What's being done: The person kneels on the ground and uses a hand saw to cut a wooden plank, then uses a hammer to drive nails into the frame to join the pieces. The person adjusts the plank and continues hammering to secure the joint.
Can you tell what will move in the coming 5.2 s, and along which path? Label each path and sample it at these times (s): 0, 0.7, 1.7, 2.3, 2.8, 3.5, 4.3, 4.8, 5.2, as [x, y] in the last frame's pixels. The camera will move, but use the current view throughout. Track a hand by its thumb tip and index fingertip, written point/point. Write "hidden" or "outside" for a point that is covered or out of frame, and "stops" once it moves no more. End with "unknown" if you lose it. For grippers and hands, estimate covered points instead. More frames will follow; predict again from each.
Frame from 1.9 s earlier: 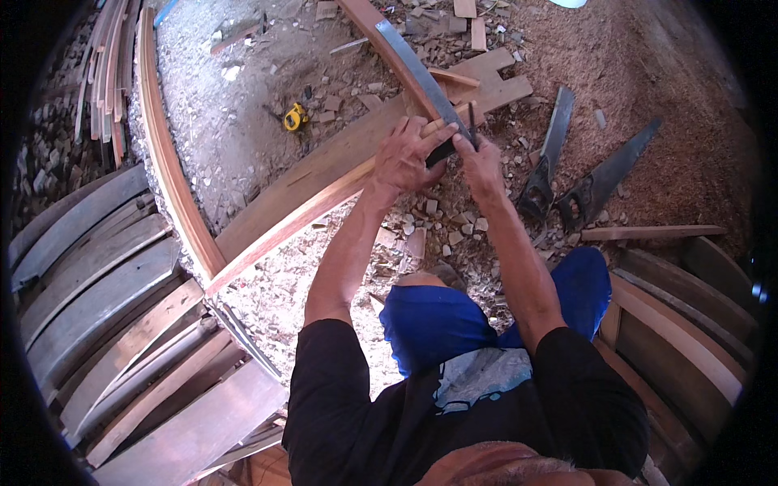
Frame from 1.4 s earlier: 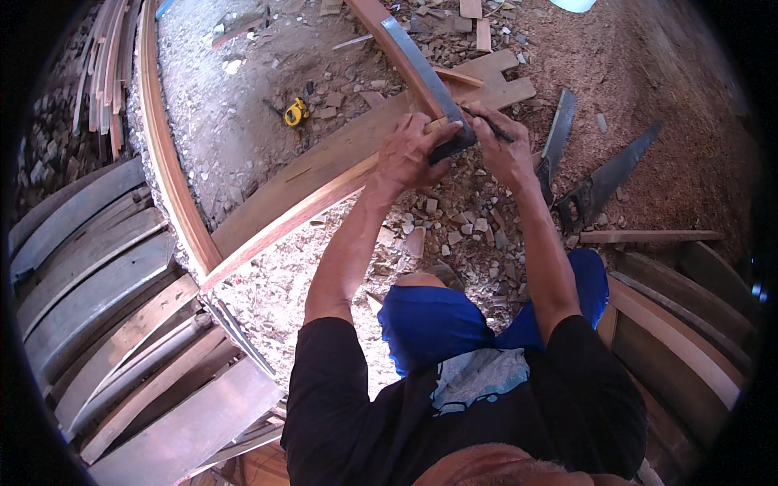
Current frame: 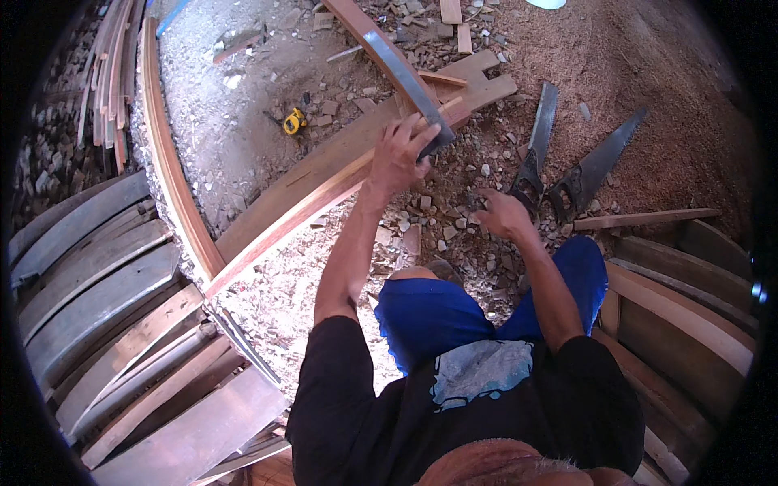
metal try square: [413, 90] [305, 147] stops
dark pencil: [475, 199] hidden hidden [457, 239] stops
small narrow-bladed hand saw: [537, 148] [547, 170] [584, 185] [494, 186] [483, 172] [466, 140] [467, 171] [451, 145] [448, 124]
left hand: [422, 150]/[438, 123] [421, 136]/[410, 97] [435, 133]/[432, 104] [437, 135]/[434, 104] [437, 132]/[435, 101] [447, 133]/[435, 105] [437, 129]/[425, 105] [433, 128]/[429, 105] [443, 130]/[436, 101]
right hand: [482, 203]/[487, 190] [520, 192]/[539, 186] [562, 207]/[565, 202] [521, 189]/[520, 166] [508, 175]/[505, 155] [484, 145]/[484, 128] [503, 185]/[504, 164] [486, 160]/[485, 139] [478, 134]/[477, 112]

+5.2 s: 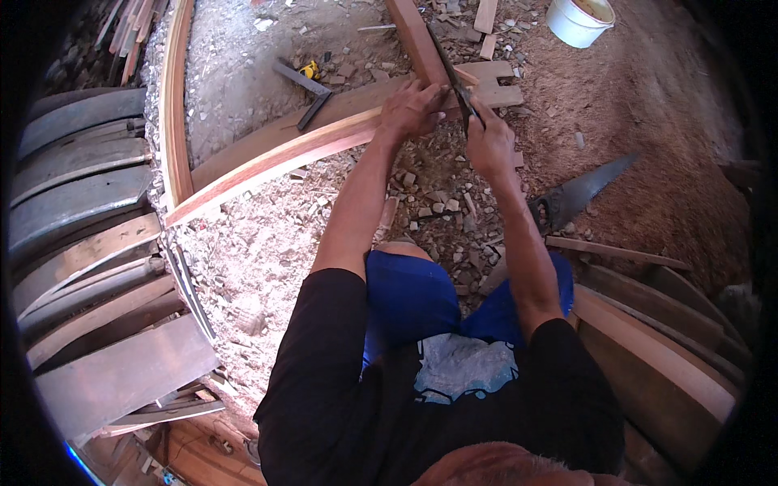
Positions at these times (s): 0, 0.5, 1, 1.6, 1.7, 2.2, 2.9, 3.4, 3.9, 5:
small narrow-bladed hand saw: [457, 85] [456, 98] [458, 106] [469, 143] [461, 104] [456, 86] [461, 121] [471, 149] [473, 153] [466, 117]
left hand: [441, 115]/[442, 87] [434, 112]/[432, 88] [433, 112]/[435, 88] [429, 109]/[426, 86] [434, 106]/[434, 91] [443, 116]/[439, 97] [429, 116]/[425, 94] [432, 113]/[427, 86] [435, 117]/[425, 94] [438, 119]/[433, 95]
right hand: [475, 120]/[478, 103] [478, 139]/[478, 122] [476, 150]/[477, 131] [486, 186]/[487, 164] [479, 144]/[482, 125] [473, 126]/[476, 106] [475, 167]/[478, 148] [480, 205]/[484, 184] [485, 207]/[490, 184] [481, 172]/[484, 151]

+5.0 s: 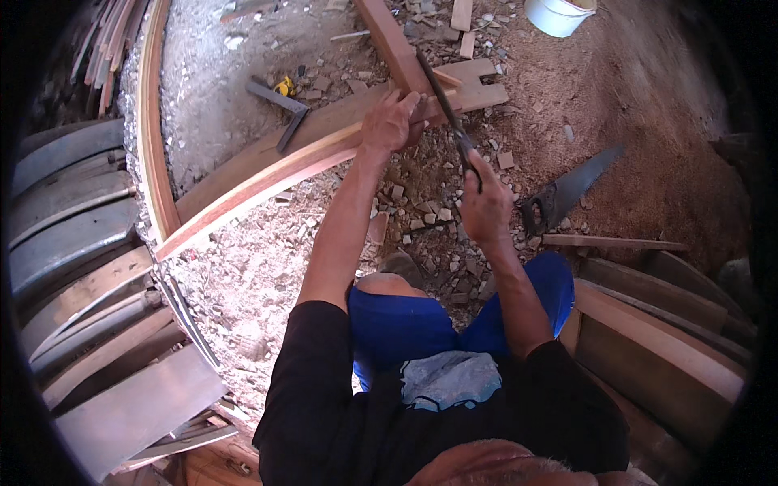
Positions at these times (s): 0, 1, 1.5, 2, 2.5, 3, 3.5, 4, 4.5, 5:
small narrow-bladed hand saw: [453, 122] [593, 84] stops
large pointed hand saw: [568, 190] [570, 183] [568, 180] [486, 176] [475, 149] [484, 167] [486, 153] [503, 149] [487, 174] [487, 176]
right hand: [473, 178]/[475, 156] [516, 216]/[527, 190] [571, 245]/[581, 221] [513, 230]/[520, 205] [501, 191]/[507, 168] [508, 222]/[515, 197] [515, 200]/[516, 175] [531, 210]/[536, 185] [514, 232]/[518, 206] [514, 235]/[518, 210]

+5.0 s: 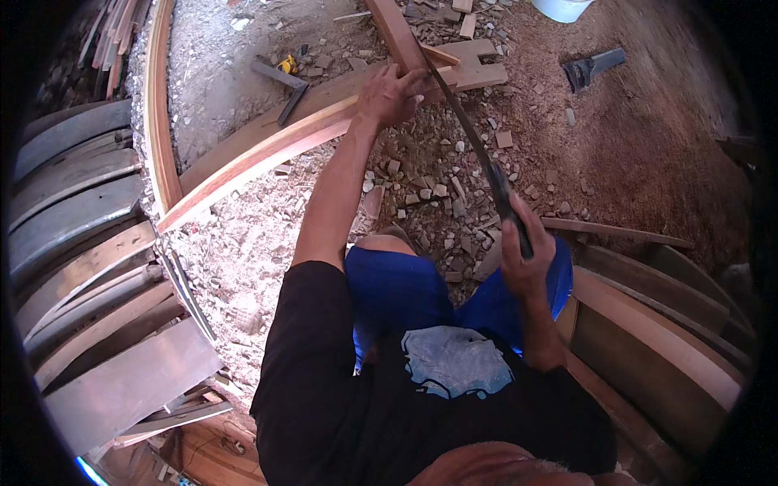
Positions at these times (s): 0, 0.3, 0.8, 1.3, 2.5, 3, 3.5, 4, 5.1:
large pointed hand saw: [479, 148] [459, 112] [514, 138] [490, 127] [467, 113] [470, 147] [457, 121] [505, 142] [466, 143]
right hand: [505, 208]/[510, 182] [484, 161]/[488, 137] [546, 223]/[553, 194] [523, 192]/[529, 172] [492, 159]/[496, 136] [490, 204]/[497, 180] [474, 177]/[482, 150] [525, 231]/[541, 198] [490, 201]/[495, 177]

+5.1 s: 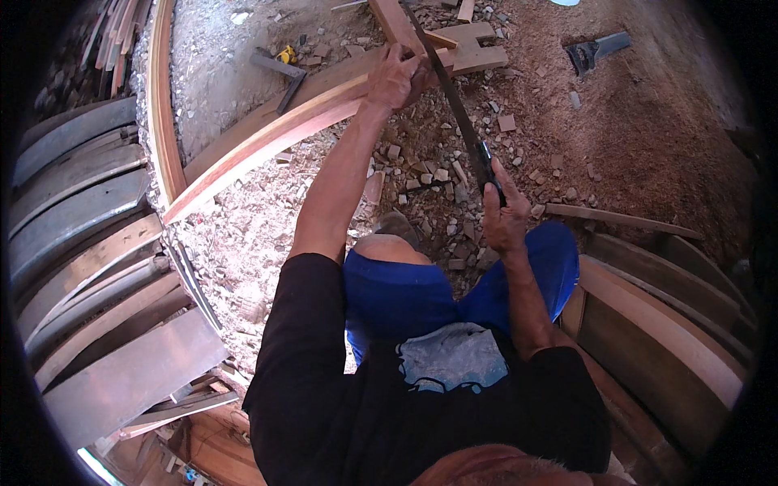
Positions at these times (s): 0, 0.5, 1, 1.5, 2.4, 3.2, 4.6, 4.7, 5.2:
small narrow-bladed hand saw: [596, 51] [596, 51] [596, 51] [596, 51] [596, 51] [596, 51] [575, 93] [554, 79] [392, 137]
large pointed hand saw: [464, 124] [469, 145] [465, 138] [457, 114] [555, 100] [464, 120] [564, 151] stops
left hand: [420, 72]/[421, 59] [416, 72]/[421, 62] [421, 70]/[426, 60] [422, 69]/[429, 58] [424, 75]/[422, 53] [422, 74]/[422, 53] [425, 79]/[416, 53] [460, 67]/[445, 40] [366, 83]/[388, 81]
right hand: [491, 184]/[496, 159] [488, 205]/[493, 182] [487, 195]/[494, 173] [476, 171]/[481, 152] [550, 166]/[561, 149] [499, 187]/[502, 167] [581, 127]/[589, 133] [565, 161]/[578, 167] [459, 183]/[447, 152]

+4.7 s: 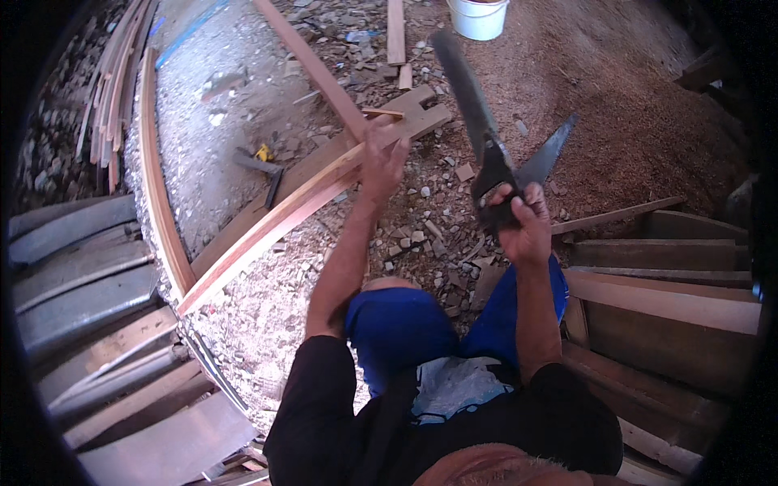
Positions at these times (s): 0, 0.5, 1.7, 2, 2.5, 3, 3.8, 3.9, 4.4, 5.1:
small narrow-bladed hand saw: [483, 134] [363, 218] [414, 175] [420, 183] [411, 170] [525, 154] [499, 150] stops
left hand: [410, 142]/[393, 121] [334, 176]/[352, 171] [384, 153]/[381, 142] [380, 145]/[377, 136] [385, 154]/[380, 140] [388, 147]/[388, 129] [389, 153]/[391, 138] [390, 151]/[391, 136] [293, 176]/[277, 163] [296, 205]/[289, 203]
right hand: [516, 199]/[529, 200] [427, 245]/[413, 221] [437, 213]/[439, 191] [442, 222]/[444, 200] [434, 211]/[434, 192] [508, 190]/[514, 172] [430, 248]/[430, 241] [450, 230]/[450, 222] [368, 114]/[382, 95] [381, 134]/[399, 126]

